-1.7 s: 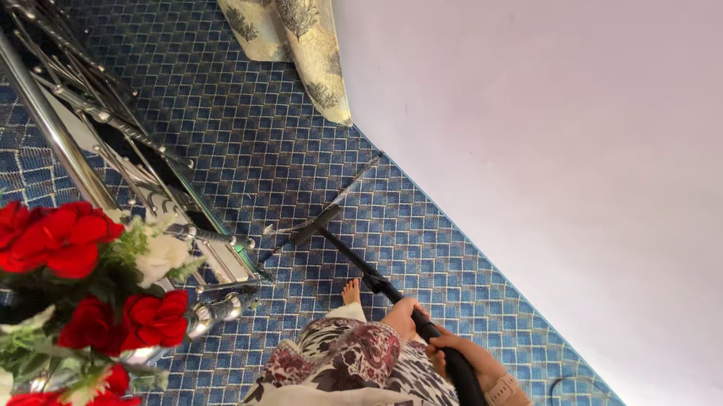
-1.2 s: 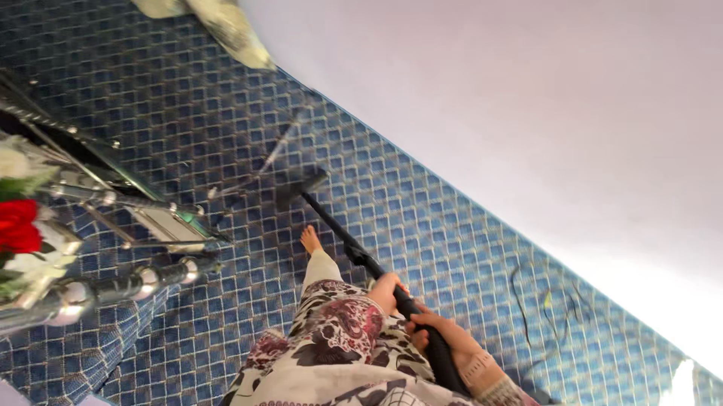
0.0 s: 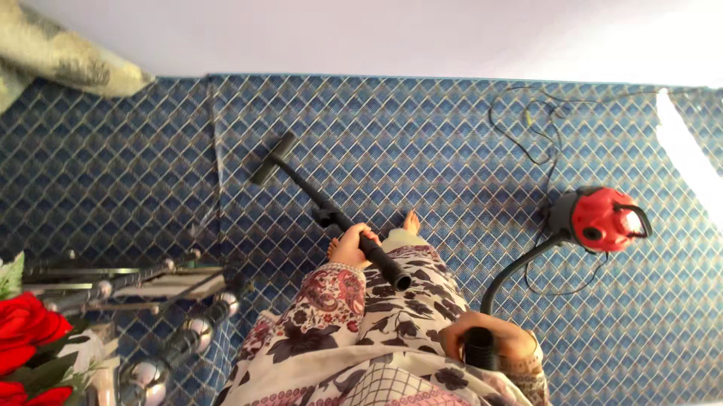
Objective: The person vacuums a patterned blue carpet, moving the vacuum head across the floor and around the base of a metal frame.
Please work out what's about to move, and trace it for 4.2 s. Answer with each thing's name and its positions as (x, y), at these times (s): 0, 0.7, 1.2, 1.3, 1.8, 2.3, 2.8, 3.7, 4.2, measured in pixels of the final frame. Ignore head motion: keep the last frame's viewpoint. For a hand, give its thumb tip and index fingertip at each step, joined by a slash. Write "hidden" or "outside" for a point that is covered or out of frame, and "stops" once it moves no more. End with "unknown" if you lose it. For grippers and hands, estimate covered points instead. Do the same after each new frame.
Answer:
black vacuum wand with floor head: (328, 210) (416, 242) (457, 270) (451, 274) (425, 306) (442, 347) (442, 378) (438, 376) (432, 372)
black ribbed vacuum hose: (494, 289) (580, 332) (587, 402) outside outside outside outside outside outside
left hand: (370, 230)/(366, 233) (453, 259)/(451, 262) (476, 302)/(473, 305) (469, 305)/(468, 306) (448, 350)/(440, 349) (457, 393)/(444, 389) outside outside outside
right hand: (481, 328)/(458, 341) (531, 360)/(534, 358) (523, 376)/(539, 378) (512, 383)/(531, 383) outside outside outside outside outside

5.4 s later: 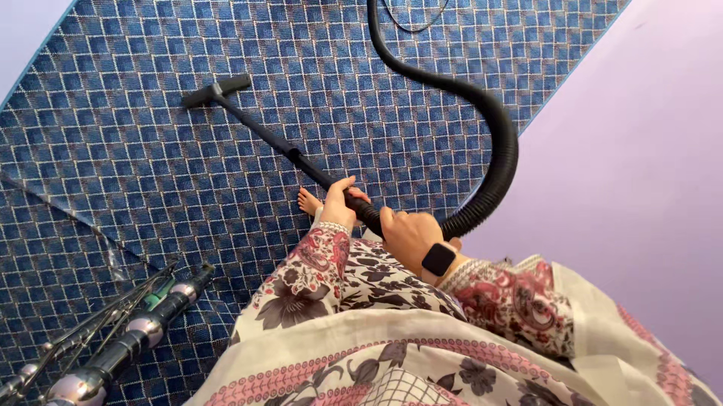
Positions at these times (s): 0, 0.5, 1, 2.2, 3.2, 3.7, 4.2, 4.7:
black vacuum wand with floor head: (294, 156) (276, 128) (178, 77) outside (59, 45) (51, 67) (204, 159) (272, 172)
black ribbed vacuum hose: (486, 104) (459, 128) (456, 93) (453, 113) (451, 167) (461, 113) (410, 206) (404, 175)
left hand: (350, 177)/(356, 185) (346, 194)/(338, 204) (317, 150)/(314, 159) (282, 149)/(269, 158) (294, 181)/(286, 188) (288, 158)/(280, 162) (286, 185)/(269, 193) (315, 181)/(319, 186)
right hand: (391, 230)/(397, 224) (366, 267)/(369, 278) (351, 229)/(362, 221) (344, 214)/(348, 198) (349, 300)/(354, 292) (343, 237)/(354, 210) (346, 282)/(351, 258) (360, 270)/(364, 257)

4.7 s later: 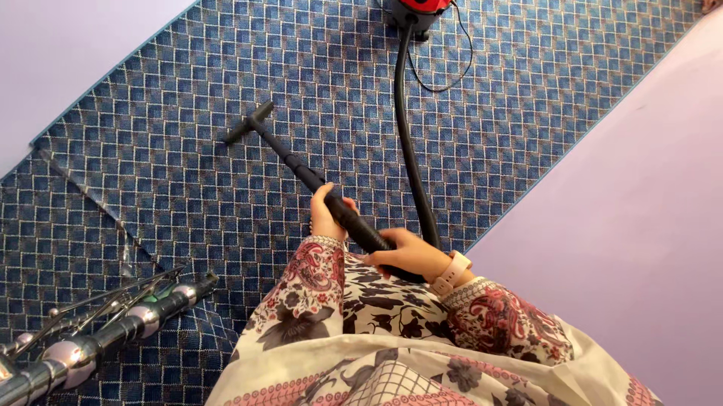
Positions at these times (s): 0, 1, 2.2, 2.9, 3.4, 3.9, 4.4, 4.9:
black vacuum wand with floor head: (299, 168) (307, 173) (299, 182) (279, 193) (329, 183) (323, 190) (314, 184) (317, 186)
black ribbed vacuum hose: (415, 180) (419, 172) (399, 188) (424, 190) (421, 194) (475, 188) (428, 199) (450, 186)
left hand: (334, 187)/(337, 194) (346, 186)/(351, 196) (338, 199)/(333, 211) (345, 210)/(343, 216) (357, 208)/(370, 219) (369, 218)/(368, 222) (352, 218)/(355, 223) (374, 226)/(378, 239)
right hand: (364, 260)/(369, 252) (373, 240)/(378, 244) (361, 253)/(368, 257) (379, 256)/(387, 234) (380, 265)/(384, 262) (387, 274)/(393, 262) (362, 276)/(354, 231) (374, 263)/(367, 227)

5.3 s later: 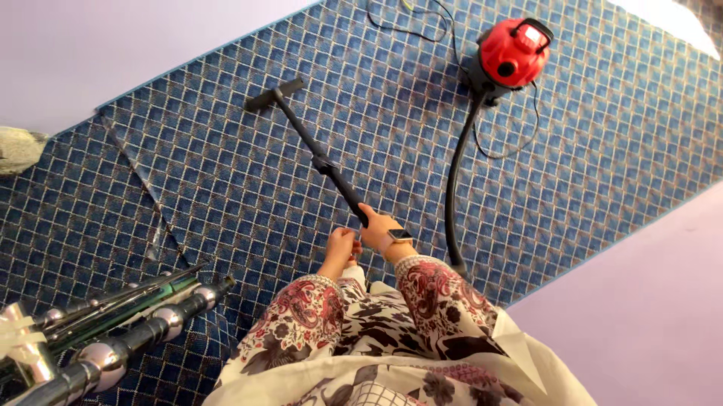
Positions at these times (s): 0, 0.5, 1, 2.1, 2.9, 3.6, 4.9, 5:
black vacuum wand with floor head: (325, 165) (361, 205) (301, 104) (265, 74) (321, 124) (336, 162) (321, 41) (327, 29)
black ribbed vacuum hose: (451, 220) (493, 228) (450, 118) (398, 96) (359, 188) (388, 252) (362, 142) (367, 124)
left hand: (353, 229)/(356, 233) (337, 221)/(336, 222) (341, 180)/(338, 182) (319, 117)/(318, 126) (337, 189)/(330, 190) (310, 207)/(308, 217) (300, 118)/(296, 129) (296, 113)/(294, 123)
right hand: (363, 230)/(361, 203) (438, 290)/(434, 255) (367, 151)/(358, 131) (303, 121)/(321, 102) (280, 204)/(317, 181) (298, 238)/(328, 222) (281, 107)/(304, 97) (291, 91)/(312, 84)

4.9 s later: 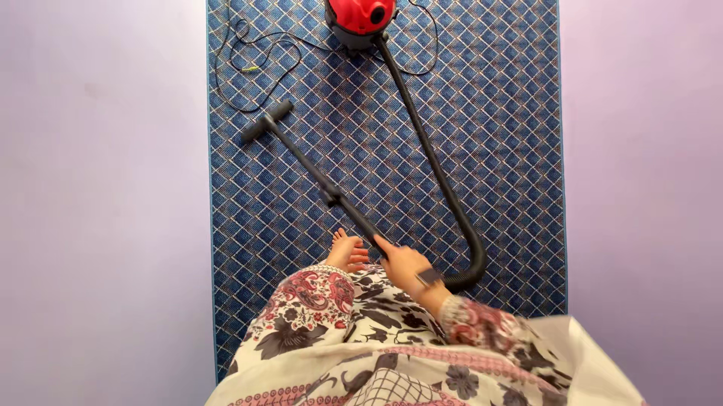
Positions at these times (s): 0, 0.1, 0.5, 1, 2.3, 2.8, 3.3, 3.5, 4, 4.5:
black vacuum wand with floor head: (332, 194) (323, 183) (365, 231) (403, 291) (469, 153) (497, 212) (548, 167) (551, 113) (591, 32) outside
black ribbed vacuum hose: (454, 205) (436, 192) (488, 228) (517, 280) (476, 250) (542, 264) (575, 216) (574, 171) (641, 82) (638, 39)
left hand: (361, 239)/(362, 246) (358, 241)/(358, 245) (368, 258)/(371, 263) (362, 295)/(364, 299) (456, 222)/(447, 216) (476, 254)/(469, 256) (499, 223)/(499, 235) (508, 182)/(501, 178) (542, 92)/(529, 99) (553, 51)/(549, 56)
right hand: (384, 260)/(378, 234) (370, 245)/(366, 221) (415, 294)/(409, 269) (461, 367)/(451, 336) (414, 276)/(462, 246) (487, 315)/(523, 273) (527, 261)/(540, 229) (534, 190)/(543, 167) (586, 127)/(597, 85) (589, 47)/(592, 22)

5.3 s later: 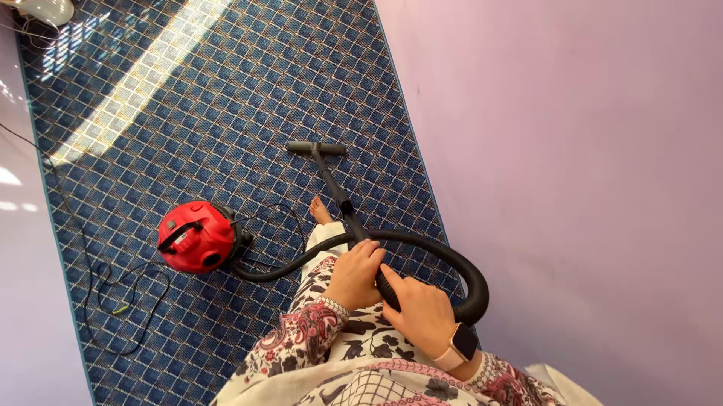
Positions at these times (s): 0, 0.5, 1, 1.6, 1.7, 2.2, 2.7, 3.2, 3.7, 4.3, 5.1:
black vacuum wand with floor head: (345, 208) (309, 80) (304, 57) (337, 40) (334, 35) (278, 6) outside outside outside outside outside
black ribbed vacuum hose: (427, 244) (416, 122) (407, 76) (429, 34) (426, 13) outside outside outside outside outside outside
left hand: (380, 281)/(383, 248) (341, 144)/(339, 121) (351, 131)/(343, 115) (384, 109)/(391, 99) (389, 103)/(394, 80) (321, 54)/(304, 28) outside/(282, 6) outside outside outside outside
right hand: (384, 305)/(385, 266) (339, 148)/(343, 123) (346, 121)/(350, 91) (417, 84)/(405, 57) (419, 79)/(401, 54) (348, 45)/(327, 25) outside outside outside outside (263, 10)/(268, 11)

